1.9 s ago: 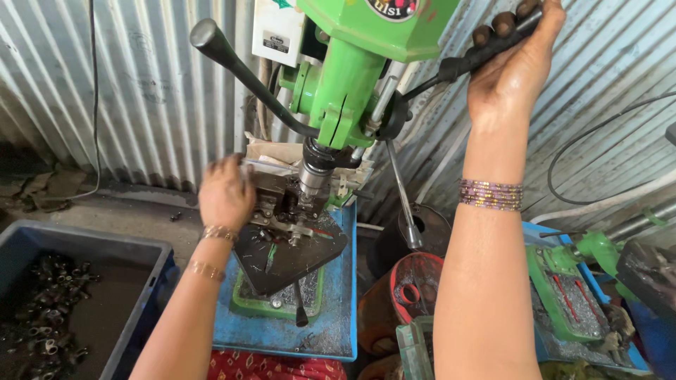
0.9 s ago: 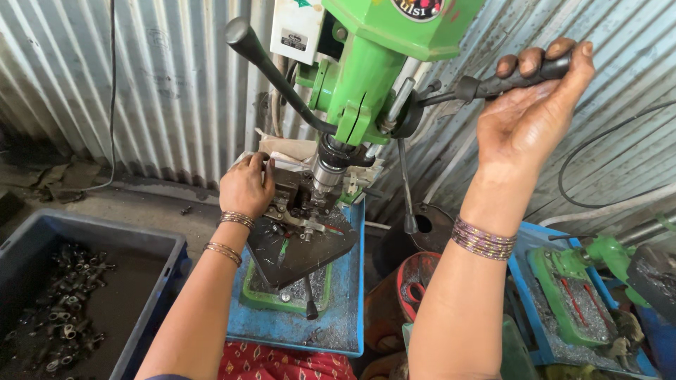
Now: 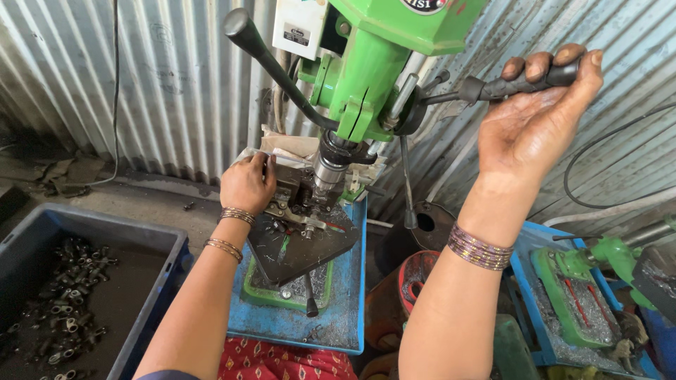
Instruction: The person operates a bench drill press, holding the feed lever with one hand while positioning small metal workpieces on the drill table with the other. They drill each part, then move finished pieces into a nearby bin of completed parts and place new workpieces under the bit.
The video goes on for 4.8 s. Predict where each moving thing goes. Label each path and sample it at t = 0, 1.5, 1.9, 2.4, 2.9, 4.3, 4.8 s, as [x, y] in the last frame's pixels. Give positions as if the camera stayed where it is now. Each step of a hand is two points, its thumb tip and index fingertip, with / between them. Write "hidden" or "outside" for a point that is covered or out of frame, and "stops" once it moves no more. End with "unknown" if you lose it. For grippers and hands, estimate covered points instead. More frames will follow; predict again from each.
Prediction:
drill press feed lever with black grip: [493, 90] [500, 108] [502, 64] [500, 43] [506, 43] stops
left hand: [271, 158]/[265, 163] [280, 151]/[272, 156] [278, 184]/[265, 162] [297, 196]/[310, 186] [421, 283]/[420, 261] [311, 214]/[305, 204] [318, 221]/[305, 207]
right hand: [602, 63]/[570, 67] [602, 97]/[565, 113] [614, 20]/[579, 35] outside outside outside outside

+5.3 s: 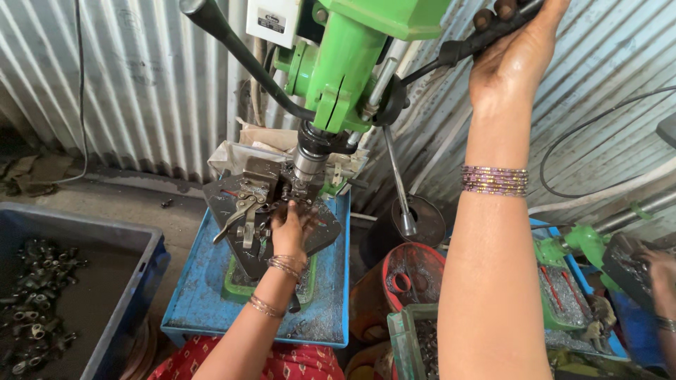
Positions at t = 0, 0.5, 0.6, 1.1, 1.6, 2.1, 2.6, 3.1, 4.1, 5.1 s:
drill press feed lever with black grip: [471, 45] [469, 45] [469, 46] [469, 68] [470, 63] [471, 63] [471, 64] [472, 66] [473, 69] [472, 18]
metal toggle clamp: [248, 207] [256, 204] [266, 214] [266, 213] [266, 208] [266, 205] [270, 203] [271, 202] [272, 199] [258, 172]
small metal workpiece: [289, 198] [286, 183] stops
left hand: [294, 200]/[291, 197] [262, 194]/[248, 172] [261, 173]/[238, 149] [264, 174]/[256, 159] [262, 164]/[253, 154] [264, 160]/[254, 152] [266, 159]/[258, 150] [268, 158]/[258, 150] [269, 156]/[261, 147] [280, 173]/[274, 160]
right hand: outside outside outside [575, 20]/[549, 29] [577, 23]/[540, 38] [578, 26]/[538, 43] [577, 31]/[537, 46] [578, 34]/[542, 49] [575, 41]/[537, 60] outside

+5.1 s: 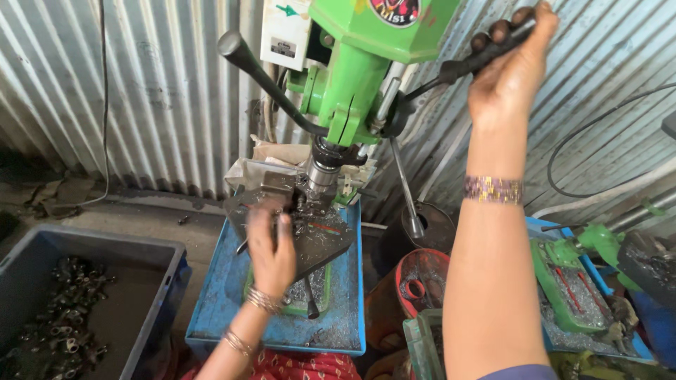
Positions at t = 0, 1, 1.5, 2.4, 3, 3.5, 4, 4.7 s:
drill press feed lever with black grip: [471, 62] [480, 67] [486, 66] [486, 67] [483, 67] [482, 70] [479, 88] [475, 96]
metal toggle clamp: [264, 214] [277, 227] [277, 227] [277, 227] [277, 227] [292, 223] stops
small metal workpiece: hidden hidden [307, 257] [328, 242] [330, 232] [306, 205] stops
left hand: [285, 218]/[279, 203] [332, 271]/[309, 244] [323, 283]/[324, 255] [330, 242]/[327, 235] [326, 230]/[329, 222] [291, 184]/[278, 170] [286, 184]/[274, 176] [286, 181]/[275, 174]
right hand: [552, 5]/[525, 23] [567, 14]/[531, 26] [576, 14]/[537, 25] [574, 16]/[536, 25] [573, 17]/[535, 26] [568, 19]/[537, 28] [573, 46]/[547, 55] [567, 65]/[543, 69]

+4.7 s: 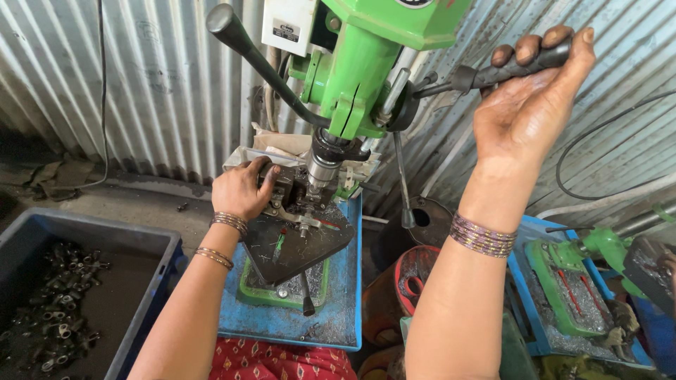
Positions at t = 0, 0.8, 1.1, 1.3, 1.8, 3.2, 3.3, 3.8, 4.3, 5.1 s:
drill press feed lever with black grip: [485, 77] [484, 81] [483, 79] [483, 80] [481, 82] [485, 44] [485, 45] [492, 46] [486, 48] [487, 49]
metal toggle clamp: [282, 213] [284, 213] [282, 213] [282, 213] [281, 213] [264, 214] stops
left hand: [277, 168]/[266, 161] [277, 166]/[267, 160] [274, 165]/[265, 161] [274, 164]/[264, 159] [272, 163]/[264, 160] [286, 217]/[300, 207] [283, 208]/[302, 203] [287, 211]/[303, 195] [434, 315]/[411, 264] [309, 218]/[287, 212]
right hand: [593, 41]/[564, 47] [592, 51]/[553, 64] [594, 51]/[550, 64] [593, 50]/[553, 63] [591, 58]/[551, 71] outside outside outside/[542, 1] outside/[539, 2] outside/[536, 7]

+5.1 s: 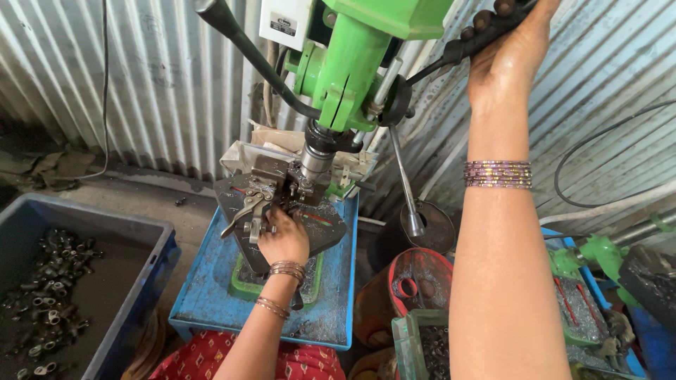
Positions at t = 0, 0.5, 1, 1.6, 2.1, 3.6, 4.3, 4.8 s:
drill press feed lever with black grip: [470, 44] [471, 44] [468, 44] [462, 47] [461, 57] [469, 59] [472, 64] [471, 68]
metal toggle clamp: [255, 207] [255, 207] [255, 207] [272, 204] [271, 203] [277, 199] stops
small metal workpiece: [271, 227] [291, 219] [309, 217] [294, 177] stops
left hand: [296, 210]/[274, 203] [302, 211]/[302, 208] [312, 211]/[309, 206] [264, 155]/[256, 145] [263, 155]/[255, 148] [266, 148]/[260, 145] stops
right hand: outside/[518, 4] outside/[520, 1] outside/[517, 4] outside/[523, 3] [560, 16]/[520, 31] [566, 37]/[525, 44] [565, 45]/[529, 51] [566, 47]/[525, 56]

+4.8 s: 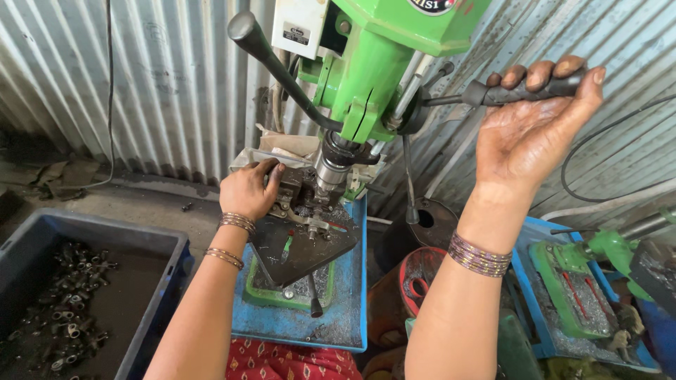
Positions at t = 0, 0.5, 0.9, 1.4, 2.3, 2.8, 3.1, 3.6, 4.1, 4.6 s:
drill press feed lever with black grip: [496, 95] [499, 95] [492, 115] [481, 57] [486, 59] [481, 61] [482, 61] [482, 59] [479, 62] [484, 83]
small metal workpiece: hidden hidden hidden hidden hidden [335, 209] [319, 208] [315, 190] stops
left hand: [280, 166]/[275, 162] [280, 165]/[276, 161] [283, 164]/[279, 156] [311, 202]/[322, 193] [341, 225]/[322, 216] [336, 218]/[332, 210] [319, 209]/[318, 204] [325, 215]/[320, 201] [295, 169]/[284, 154] [297, 170]/[285, 160]
right hand: [602, 78]/[555, 84] [608, 81]/[560, 87] [578, 114]/[538, 124] [557, 6]/[521, 25] [568, 11]/[529, 22] [564, 11]/[524, 24] [562, 14]/[525, 24] [562, 11]/[526, 25] [562, 12]/[529, 24] [574, 52]/[537, 61]

